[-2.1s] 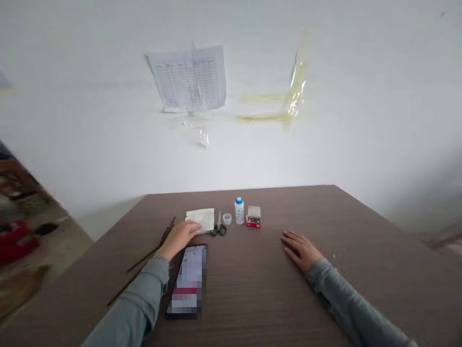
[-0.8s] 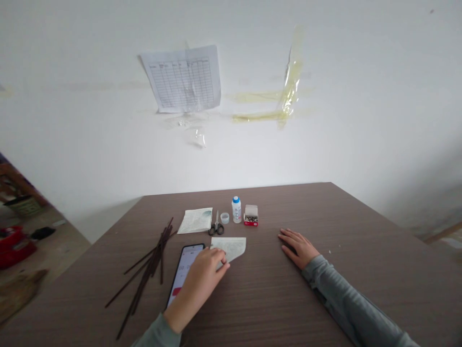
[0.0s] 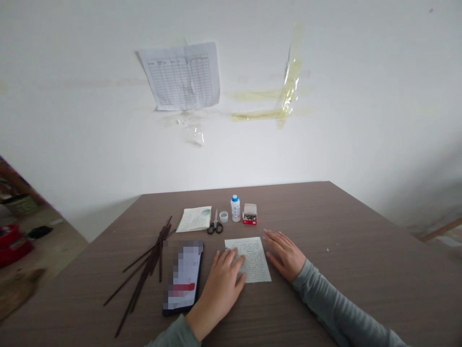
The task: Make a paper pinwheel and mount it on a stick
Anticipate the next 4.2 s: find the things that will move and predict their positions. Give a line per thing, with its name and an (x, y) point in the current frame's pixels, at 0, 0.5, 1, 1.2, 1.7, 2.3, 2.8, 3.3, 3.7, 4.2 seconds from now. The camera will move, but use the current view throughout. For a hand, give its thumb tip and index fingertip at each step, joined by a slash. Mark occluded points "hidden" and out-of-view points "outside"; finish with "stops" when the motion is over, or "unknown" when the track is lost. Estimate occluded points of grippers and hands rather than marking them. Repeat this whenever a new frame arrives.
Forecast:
left hand: (237, 272)/(246, 259) (243, 270)/(249, 252) (240, 269)/(239, 247) (240, 267)/(237, 246) (241, 266)/(247, 251) (241, 270)/(243, 248) (237, 264)/(237, 245) (239, 269)/(246, 251) (241, 272)/(246, 252) (243, 276)/(243, 252)
right hand: (266, 253)/(256, 240) (254, 266)/(242, 249) (261, 259)/(257, 238) (262, 258)/(258, 238) (255, 273)/(244, 251) (261, 267)/(257, 242) (267, 262)/(261, 239) (258, 270)/(247, 250) (268, 264)/(257, 243) (276, 269)/(255, 249)

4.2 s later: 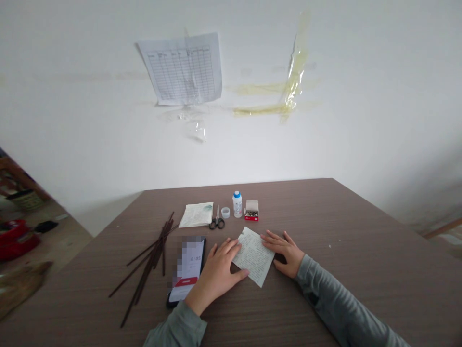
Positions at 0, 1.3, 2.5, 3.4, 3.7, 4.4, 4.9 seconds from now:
square sheet of pale patterned paper: (253, 255) (254, 245) stops
left hand: (244, 271)/(244, 247) (232, 251)/(236, 260) (233, 253)/(242, 249) (233, 253)/(241, 250) (236, 252)/(241, 251) (236, 255)/(240, 251) (228, 256)/(238, 251)
right hand: (277, 264)/(256, 244) (268, 244)/(270, 254) (271, 244)/(262, 245) stops

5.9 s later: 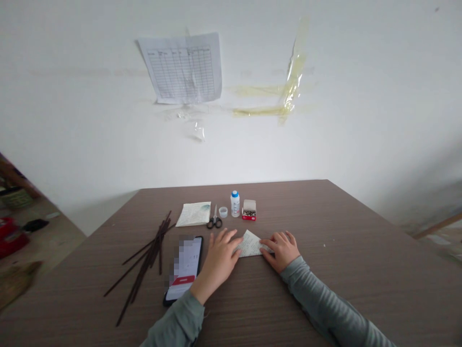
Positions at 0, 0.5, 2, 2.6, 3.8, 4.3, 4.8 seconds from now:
left hand: (232, 250)/(244, 240) (238, 255)/(244, 243) (239, 255)/(243, 244) (240, 254)/(245, 243) (231, 259)/(239, 246) (226, 259)/(238, 250) (222, 257)/(234, 250)
right hand: (264, 246)/(258, 243) (257, 250)/(258, 242) (284, 248)/(284, 236) (264, 251)/(258, 245) (271, 254)/(264, 247) (279, 255)/(267, 246) (280, 251)/(267, 245)

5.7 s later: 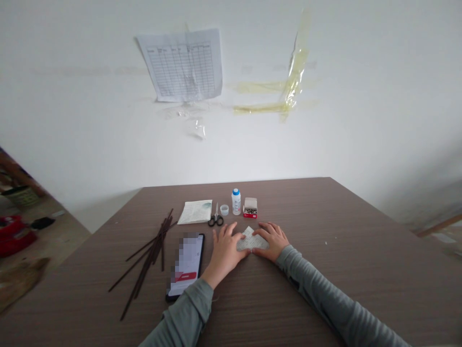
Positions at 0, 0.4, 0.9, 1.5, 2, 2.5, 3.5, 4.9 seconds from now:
left hand: (246, 251)/(246, 240) (241, 252)/(243, 237) (227, 250)/(233, 241) (237, 248)/(245, 239) (237, 251)/(244, 240) (240, 248)/(245, 241) (238, 251)/(241, 242) (228, 244)/(235, 236)
right hand: (253, 252)/(250, 236) (262, 253)/(256, 237) (271, 252)/(265, 239) (271, 250)/(264, 237) (283, 250)/(273, 238) (269, 249)/(259, 235) (265, 251)/(260, 234) (276, 235)/(269, 231)

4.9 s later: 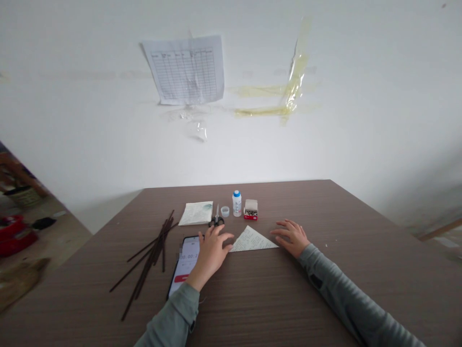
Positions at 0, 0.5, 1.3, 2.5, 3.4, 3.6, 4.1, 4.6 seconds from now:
square sheet of pale patterned paper: (251, 241) (250, 240) (250, 240) (251, 239) (251, 240) (252, 242) (255, 248) (255, 253)
left hand: (227, 246)/(234, 239) (236, 246)/(241, 239) (236, 247)/(240, 244) (234, 247)/(240, 243) (234, 246)/(241, 238) (235, 246)/(241, 246) (239, 248)/(241, 250) (239, 257)/(246, 244)
right hand: (275, 238)/(268, 234) (261, 243)/(258, 235) (264, 241)/(259, 238) (266, 241)/(260, 236) (269, 237)/(264, 242) (270, 238)/(265, 243) (270, 243)/(268, 249) (269, 250)/(265, 250)

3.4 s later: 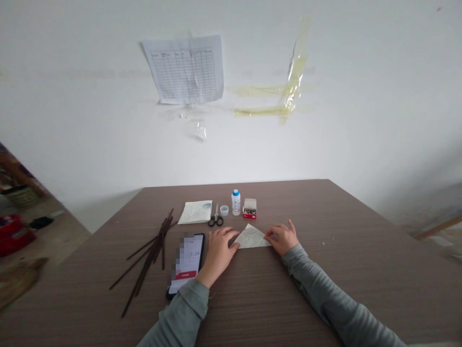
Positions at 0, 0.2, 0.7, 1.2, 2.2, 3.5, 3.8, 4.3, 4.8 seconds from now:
square sheet of pale patterned paper: (250, 238) (252, 240) (254, 245) (254, 251) (250, 245) (251, 245) (251, 243) (250, 239) (251, 239)
left hand: (234, 244)/(240, 236) (235, 244)/(241, 244) (238, 246)/(241, 248) (238, 254)/(245, 242) (240, 254)/(248, 247) (247, 264)/(248, 246) (244, 258)/(247, 248) (246, 249)/(246, 250) (239, 245)/(243, 244)
right hand: (268, 236)/(263, 240) (269, 236)/(264, 241) (269, 241)/(267, 247) (268, 248)/(264, 247) (263, 246)/(252, 238) (263, 263)/(254, 240) (267, 261)/(254, 242) (264, 248)/(258, 246) (268, 242)/(259, 239)

